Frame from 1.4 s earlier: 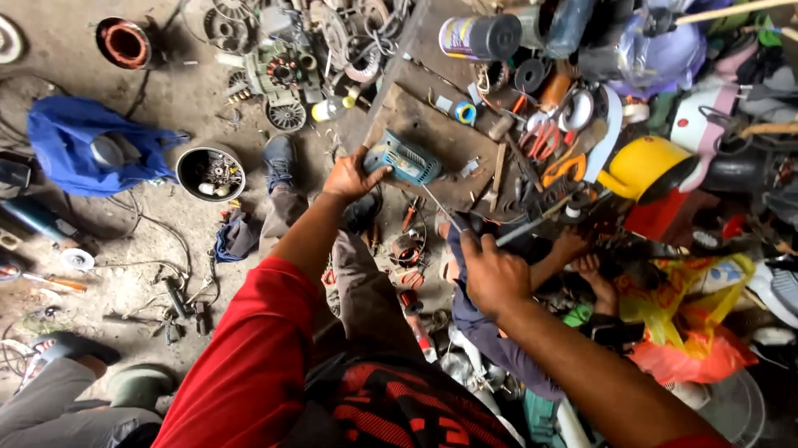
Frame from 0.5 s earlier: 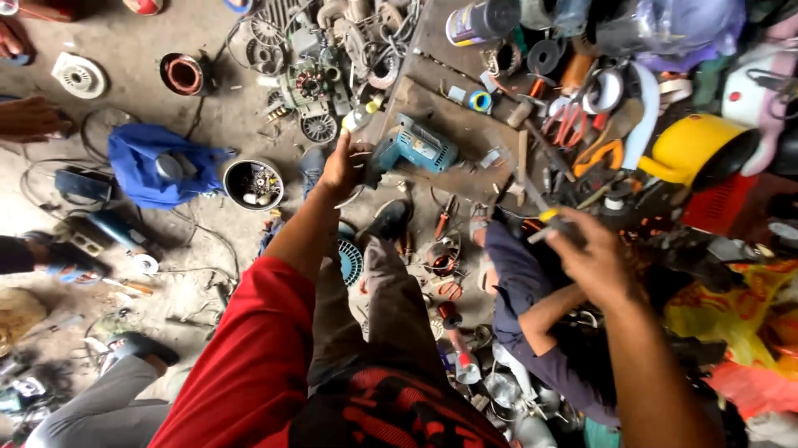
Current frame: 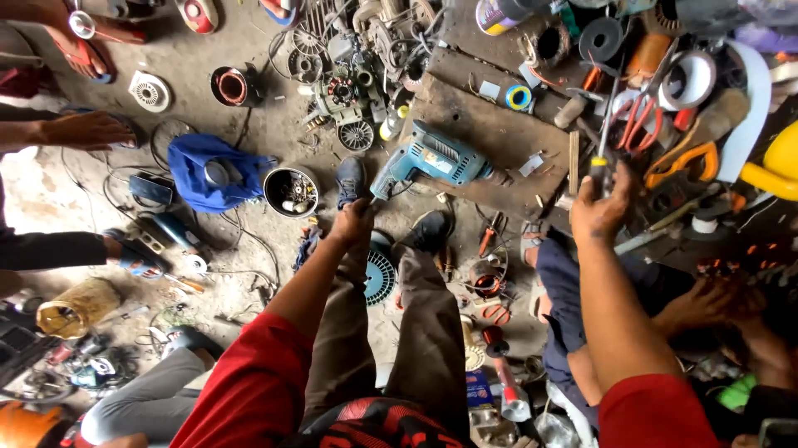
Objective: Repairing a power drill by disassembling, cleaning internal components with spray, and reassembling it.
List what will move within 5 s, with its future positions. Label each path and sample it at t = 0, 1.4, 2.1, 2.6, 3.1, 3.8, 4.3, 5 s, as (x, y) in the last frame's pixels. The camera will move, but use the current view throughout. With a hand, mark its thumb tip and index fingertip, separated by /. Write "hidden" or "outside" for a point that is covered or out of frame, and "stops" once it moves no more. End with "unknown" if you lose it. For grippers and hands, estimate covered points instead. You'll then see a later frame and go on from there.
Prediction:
blue power drill: (434, 158) (438, 145) (412, 124) stops
long screwdriver with yellow and black handle: (602, 147) (564, 143) stops
drill power cord with plug: (368, 205) (390, 219) (372, 205) (430, 292) outside outside outside outside
left hand: (380, 215)/(370, 203) (406, 247)/(402, 237) (403, 218)/(408, 225) (463, 280)/(468, 254) (343, 408)/(374, 390) outside outside (46, 243)/(62, 240)
right hand: (592, 181)/(621, 162) (437, 146)/(418, 149) unknown

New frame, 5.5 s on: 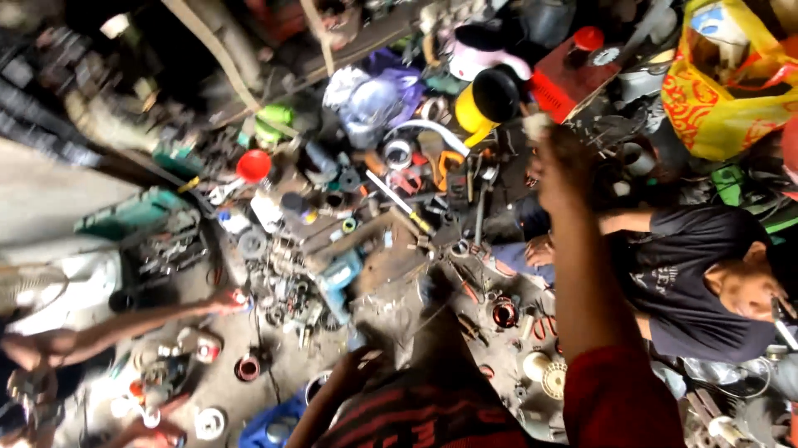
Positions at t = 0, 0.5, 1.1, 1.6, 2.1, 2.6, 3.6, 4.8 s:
blue power drill: (338, 276) (338, 276) (338, 276) (338, 276) (334, 259) (265, 291) (185, 358) (198, 377)
drill power cord with plug: (480, 212) (465, 143) (453, 119) (454, 115) (417, 170) (347, 188) (347, 188) hidden
right hand: (541, 130)/(538, 121) (464, 31)/(468, 37) (459, 20)/(467, 37) (465, 14)/(464, 26) (433, 121)/(431, 126) (315, 307)/(311, 300) (258, 361)/(245, 362) (253, 370)/(237, 391)

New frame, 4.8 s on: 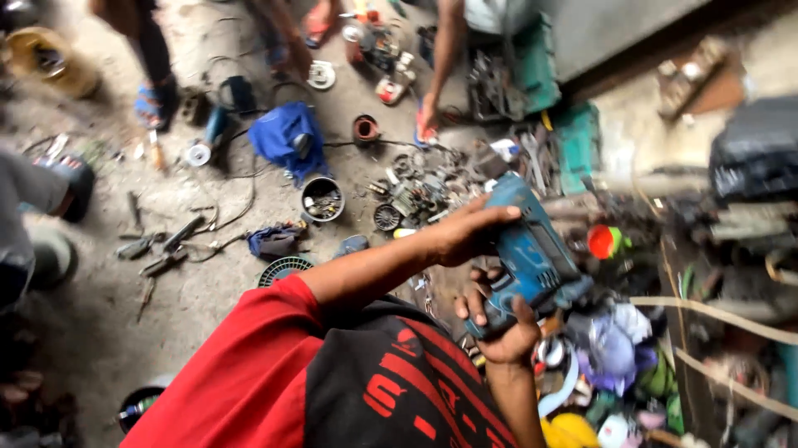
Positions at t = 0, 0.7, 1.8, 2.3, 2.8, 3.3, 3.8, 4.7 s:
blue power drill: (526, 246) (517, 222) (511, 228) (510, 227) (514, 223) (516, 224) (519, 224) (524, 225)
left hand: (522, 212)/(514, 195) (501, 185)/(505, 176) (493, 197)/(500, 195) (490, 193)/(496, 194) (497, 192)/(504, 182) (500, 193)/(506, 184) (505, 192)/(511, 183) (511, 193)/(516, 184)
right hand: (516, 297)/(490, 265) (498, 275)/(484, 262) (489, 288)/(477, 275) (488, 285)/(477, 271) (494, 278)/(481, 266) (496, 279)/(484, 267) (497, 279)/(487, 268) (504, 278)/(493, 269)

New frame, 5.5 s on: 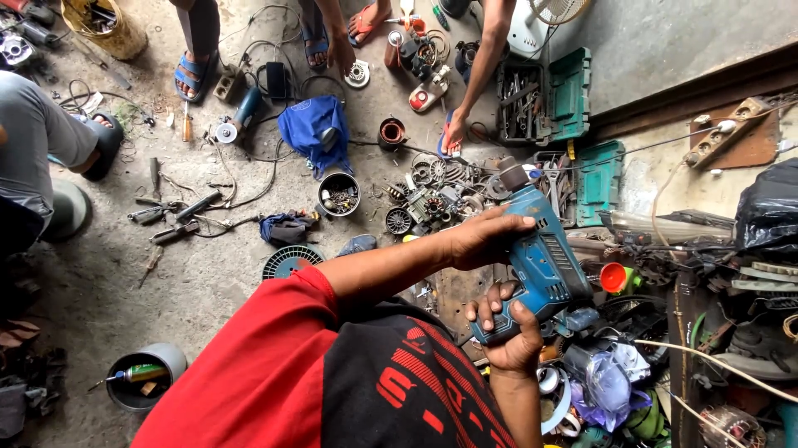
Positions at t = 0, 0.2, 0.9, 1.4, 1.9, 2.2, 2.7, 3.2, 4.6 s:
blue power drill: (541, 255) (541, 255) (543, 251) (540, 257) (533, 247) (540, 232) (524, 238) (525, 237) (514, 230)
left hand: (531, 222)/(535, 221) (529, 221)/(534, 222) (537, 216)/(539, 208) (534, 223)/(537, 218) (526, 218)/(528, 212) (537, 209)/(497, 189) (551, 226)/(528, 209) (550, 233)/(527, 209) (518, 200)/(513, 201)
right hand: (513, 306)/(504, 297) (512, 307)/(503, 298) (517, 301)/(505, 291) (514, 303)/(503, 291) (515, 291)/(503, 280) (523, 264)/(529, 256) (501, 262)/(513, 263) (501, 264)/(507, 266) (495, 258)/(504, 260)

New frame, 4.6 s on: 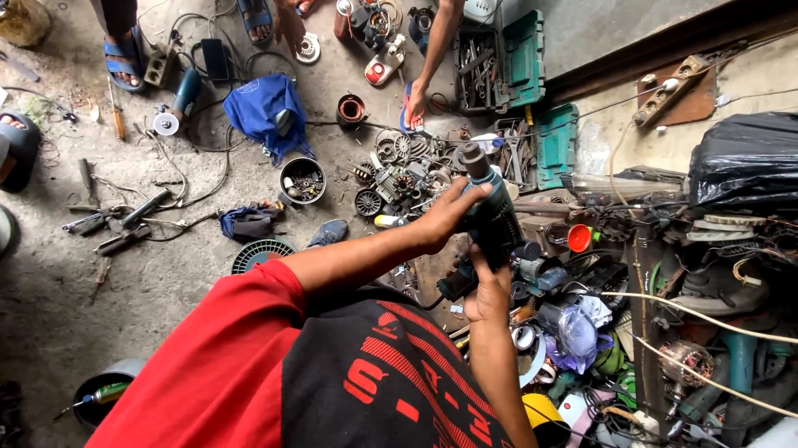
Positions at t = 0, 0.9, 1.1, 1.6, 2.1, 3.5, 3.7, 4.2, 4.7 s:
blue power drill: (489, 214) (488, 218) (489, 220) (494, 237) (492, 236) (487, 236) (487, 236) (487, 234) (487, 229)
left hand: (491, 186)/(485, 185) (504, 212)/(491, 191) (510, 214)/(495, 191) (500, 216)/(500, 200) (497, 215)/(497, 201) (494, 216)/(492, 201) (486, 215)/(487, 204) (486, 213)/(486, 203) (492, 206)/(490, 196)
right hand: (472, 244)/(480, 244) (470, 241)/(485, 244) (469, 244)/(480, 243) (475, 278)/(463, 261) (470, 280)/(462, 266) (467, 282)/(458, 265) (465, 282)/(459, 268) (466, 278)/(459, 264) (466, 276)/(457, 262)

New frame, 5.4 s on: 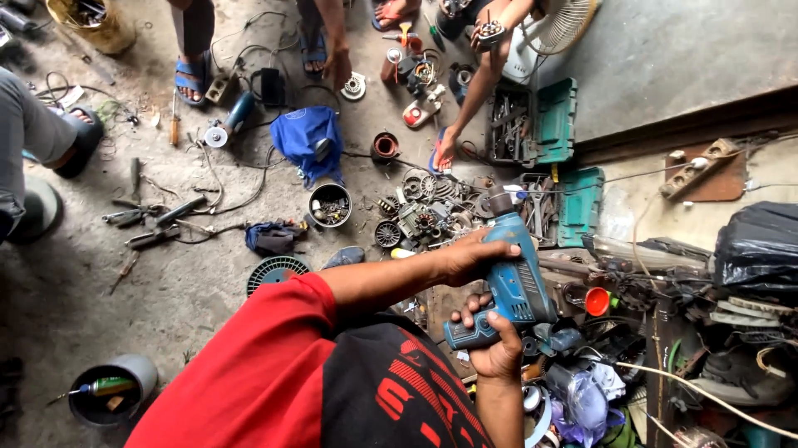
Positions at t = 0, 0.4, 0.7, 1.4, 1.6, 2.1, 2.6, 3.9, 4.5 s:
left hand: (516, 252)/(518, 245) (516, 251)/(518, 244) (521, 250)/(522, 239) (519, 251)/(521, 240) (520, 251)/(522, 240) (519, 252)/(522, 241) (521, 250)/(524, 244) (492, 269)/(504, 235) (485, 233)/(476, 237)
right hand: (491, 318)/(485, 303) (490, 316)/(485, 303) (489, 315)/(482, 300) (490, 315)/(485, 302) (490, 314)/(485, 303) (491, 315)/(486, 304) (493, 314)/(489, 306) (495, 282)/(494, 280) (485, 297)/(481, 292)

